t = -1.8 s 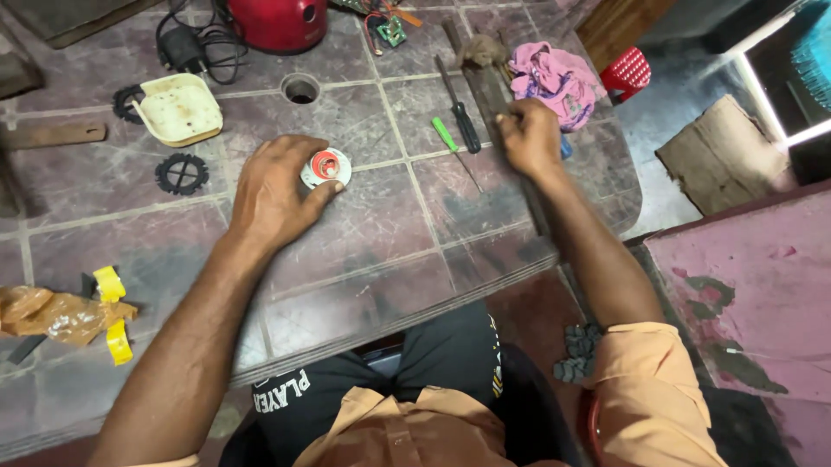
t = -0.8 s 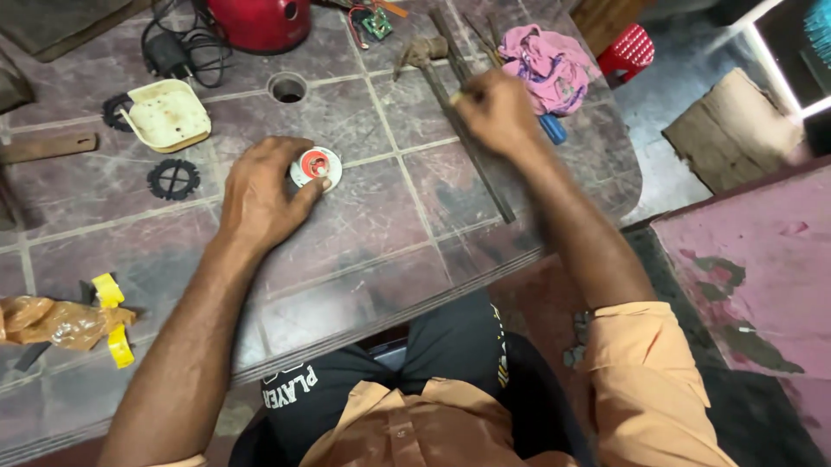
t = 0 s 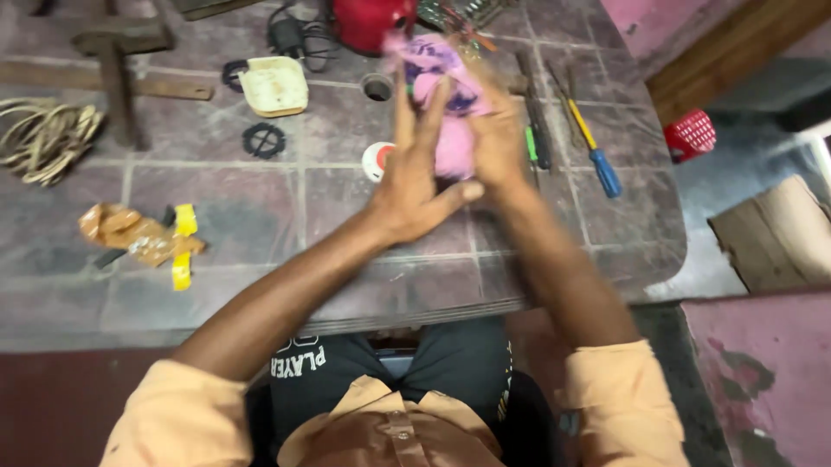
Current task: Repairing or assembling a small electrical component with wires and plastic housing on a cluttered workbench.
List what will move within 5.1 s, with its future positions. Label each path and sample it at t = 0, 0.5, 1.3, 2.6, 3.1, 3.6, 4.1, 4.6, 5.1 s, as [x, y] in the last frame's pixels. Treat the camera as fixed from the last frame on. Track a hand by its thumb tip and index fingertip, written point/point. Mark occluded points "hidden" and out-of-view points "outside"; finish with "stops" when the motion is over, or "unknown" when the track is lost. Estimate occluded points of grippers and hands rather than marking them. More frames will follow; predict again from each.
pink patterned cloth: [441, 101] [317, 104] [401, 122] [365, 164] [446, 133] [410, 103] [342, 162] [408, 116] [385, 145]
cream square plastic housing: [274, 86] [274, 86] [274, 86] [266, 80] [337, 97] [350, 124] [346, 132] [342, 139] [325, 131]
white and red bulb holder: [380, 161] [380, 161] [380, 161] [354, 147] [379, 143] [406, 139] [438, 133] stops
left hand: [479, 180]/[428, 73] [291, 85]/[308, 71] [377, 99]/[402, 55] [280, 106]/[225, 36] [337, 140]/[287, 48] [356, 155]/[315, 92] [358, 172]/[335, 124] [353, 168]/[324, 105] [302, 156]/[322, 78]
right hand: [467, 104]/[450, 93] [379, 194]/[338, 127] [409, 143]/[400, 128] [375, 183]/[354, 141] [459, 146]/[460, 73] [430, 115]/[434, 73] [361, 186]/[348, 164] [439, 113]/[435, 67] [402, 150]/[392, 118]

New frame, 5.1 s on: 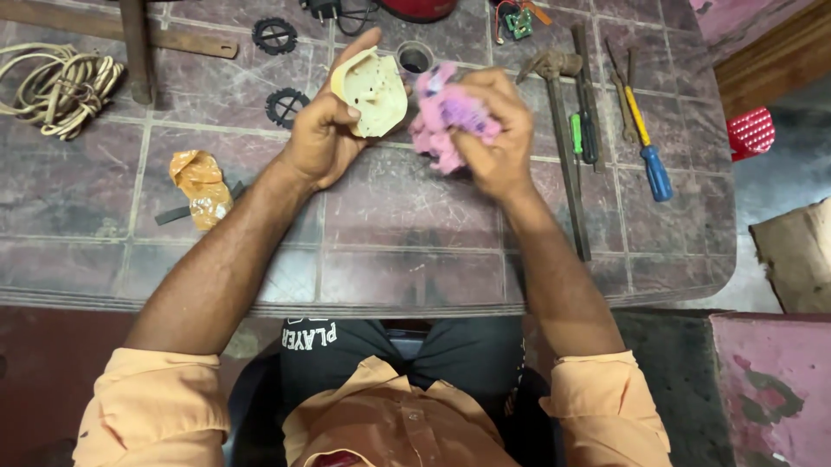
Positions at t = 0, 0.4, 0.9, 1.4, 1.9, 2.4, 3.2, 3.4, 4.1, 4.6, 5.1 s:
pink patterned cloth: [451, 117] [392, 151] [436, 97] [437, 180] [438, 190] [438, 190] [375, 183] [331, 161] [319, 110] stops
cream square plastic housing: [370, 93] [380, 97] [367, 91] [333, 53] [407, 116] [396, 94] [396, 110] [396, 110] [437, 179] [423, 171] [426, 131]
white and red bulb holder: [495, 109] [495, 109] [495, 109] [495, 109] [495, 109] [495, 113] [423, 87] [409, 95] [442, 163] [438, 154] [494, 106]
left hand: [348, 119]/[377, 33] [368, 138]/[390, 54] [352, 115]/[371, 34] [365, 86]/[305, 21] [413, 156]/[407, 55] [403, 131]/[384, 48] [390, 175]/[386, 152] [353, 141]/[343, 124] [421, 203]/[435, 94] [413, 197]/[436, 103] [419, 172]/[417, 90]
right hand: [455, 124]/[450, 86] [393, 158]/[380, 125] [431, 105]/[443, 78] [436, 191]/[427, 178] [418, 166]/[414, 98] [481, 131]/[495, 74] [421, 117]/[428, 56] [414, 127]/[408, 67] [455, 199]/[426, 138] [445, 187]/[434, 135] [498, 141]/[497, 82]

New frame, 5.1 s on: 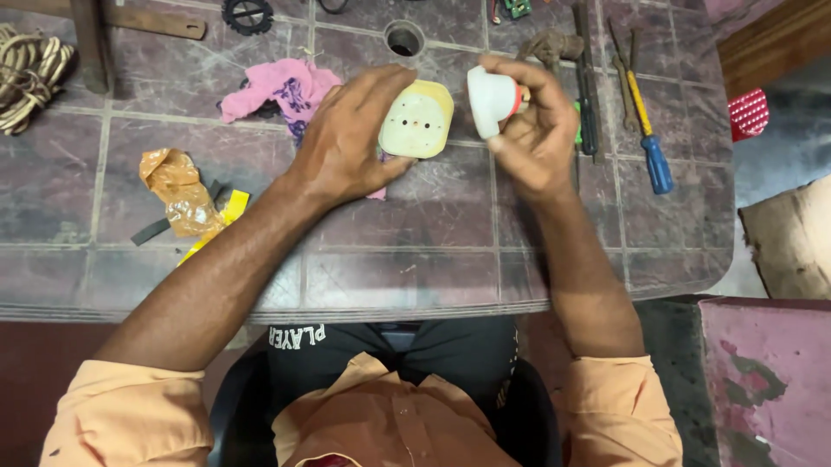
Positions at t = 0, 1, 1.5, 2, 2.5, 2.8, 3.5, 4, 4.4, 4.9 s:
pink patterned cloth: [291, 97] [265, 109] [267, 102] [325, 150] [391, 135] [372, 97] [407, 104] [407, 109] [403, 102] [401, 111]
cream square plastic housing: [417, 119] [428, 134] [410, 141] [421, 140] [450, 95] [438, 119] [457, 132] [458, 138] [460, 131] [461, 123]
white and red bulb holder: [495, 100] [443, 121] [421, 130] [490, 103] stops
left hand: [409, 164]/[407, 75] [328, 137]/[336, 118] [393, 202]/[400, 97] [340, 172]/[343, 116] [387, 118]/[385, 97] [435, 170]/[427, 101] [426, 155]/[391, 125] [427, 163]/[438, 101] [411, 145]/[429, 111] [417, 147]/[418, 142]
right hand: [496, 135]/[496, 68] [432, 168]/[445, 101] [422, 161]/[434, 103] [465, 145]/[479, 69] [500, 91]/[444, 71] [438, 138]/[432, 83] [486, 154]/[442, 75] [484, 162]/[442, 77] [477, 146]/[443, 79] [488, 127]/[439, 105]

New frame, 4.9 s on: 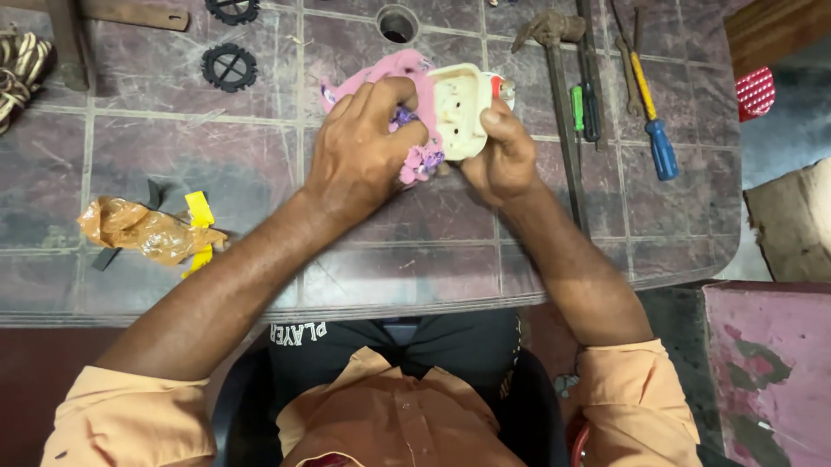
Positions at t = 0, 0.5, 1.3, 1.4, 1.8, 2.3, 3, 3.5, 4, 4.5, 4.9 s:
pink patterned cloth: [396, 101] [397, 102] [404, 86] [405, 83] [398, 96] [364, 87] [405, 96] [381, 95] [395, 93] [404, 94] [405, 98]
cream square plastic housing: [458, 113] [448, 114] [457, 129] [448, 131] [428, 147] [438, 127] [458, 117] [468, 109] [426, 143] [432, 141] [428, 148]
left hand: [413, 139]/[414, 134] [419, 157]/[424, 144] [400, 138]/[415, 89] [405, 143]/[425, 108] [405, 151]/[407, 118] [345, 69]/[332, 51] [411, 147]/[427, 127] [367, 89]/[355, 76] [398, 113]/[394, 86] [397, 129]/[406, 87] [403, 123]/[401, 91]
right hand: [487, 117]/[436, 94] [466, 125]/[439, 77] [493, 137]/[439, 80] [475, 151]/[430, 84] [442, 175]/[414, 97] [471, 154]/[426, 77] [509, 75]/[438, 85] [523, 65]/[445, 78] [458, 105]/[412, 116] [454, 102]/[415, 105] [455, 106]/[401, 111]

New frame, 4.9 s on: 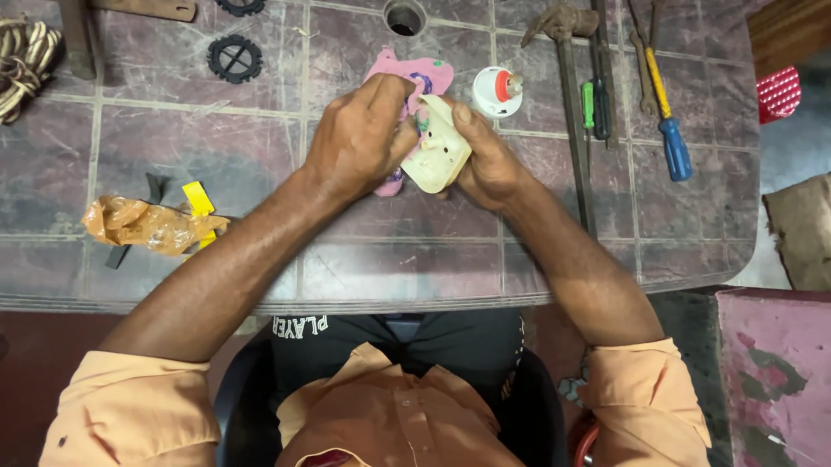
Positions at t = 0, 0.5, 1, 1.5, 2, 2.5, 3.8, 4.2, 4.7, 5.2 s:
pink patterned cloth: [413, 93] [389, 88] [413, 93] [394, 79] [392, 80] [394, 94] [373, 95] [399, 98] [361, 98] [347, 105]
cream square plastic housing: [436, 145] [473, 109] [463, 126] [446, 135] [439, 144] [442, 148] [479, 77] [460, 97] [424, 138] [433, 135]
left hand: [411, 119]/[409, 87] [364, 79]/[365, 71] [425, 148]/[434, 91] [424, 137]/[432, 106] [417, 141]/[420, 111] [414, 146]/[420, 113] [347, 73]/[340, 1] [396, 103]/[394, 72] [406, 136]/[403, 93] [407, 116]/[395, 104]
right hand: [465, 103]/[409, 106] [512, 65]/[448, 74] [500, 71]/[434, 95] [472, 89]/[427, 116] [456, 109]/[426, 130] [466, 108]/[422, 127] [481, 122]/[495, 6] [474, 134]/[456, 33] [425, 183]/[410, 88] [445, 169]/[414, 83]

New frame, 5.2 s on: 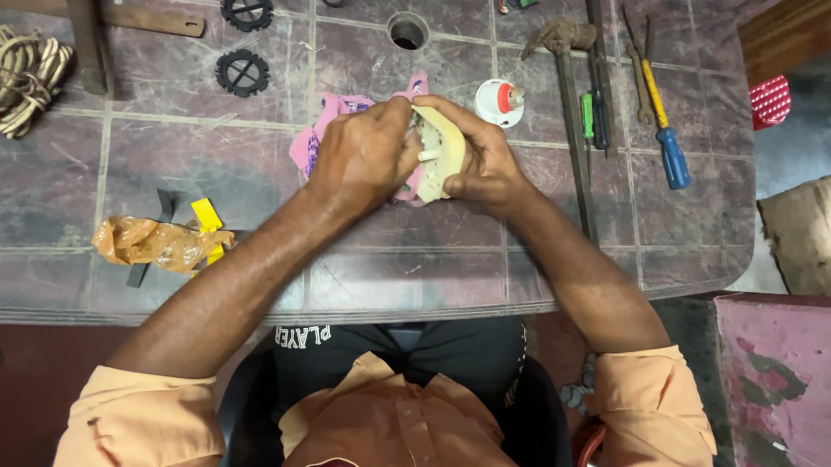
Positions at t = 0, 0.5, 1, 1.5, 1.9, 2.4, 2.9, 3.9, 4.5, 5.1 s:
pink patterned cloth: [353, 123] [391, 132] [392, 146] [393, 164] [391, 168] [376, 127] [371, 114] [386, 115] [376, 90] [372, 100]
cream square plastic housing: [438, 153] [467, 114] [450, 115] [432, 145] [426, 146] [488, 80] [501, 93] [489, 116] [495, 108] [484, 117]
left hand: [412, 134]/[400, 122] [364, 89]/[383, 86] [409, 119]/[393, 85] [398, 138]/[390, 114] [403, 130]/[393, 111] [346, 82]/[353, 70] [353, 59]/[343, 66] [349, 72]/[327, 12] [391, 132]/[414, 117] [356, 69]/[351, 50]
right hand: [449, 186]/[419, 102] [494, 138]/[449, 79] [486, 124]/[430, 93] [449, 176]/[412, 131] [436, 189]/[414, 109] [532, 85]/[476, 57] [585, 71]/[487, 65] [552, 87]/[460, 80] [561, 78]/[472, 75] [561, 85]/[461, 73]

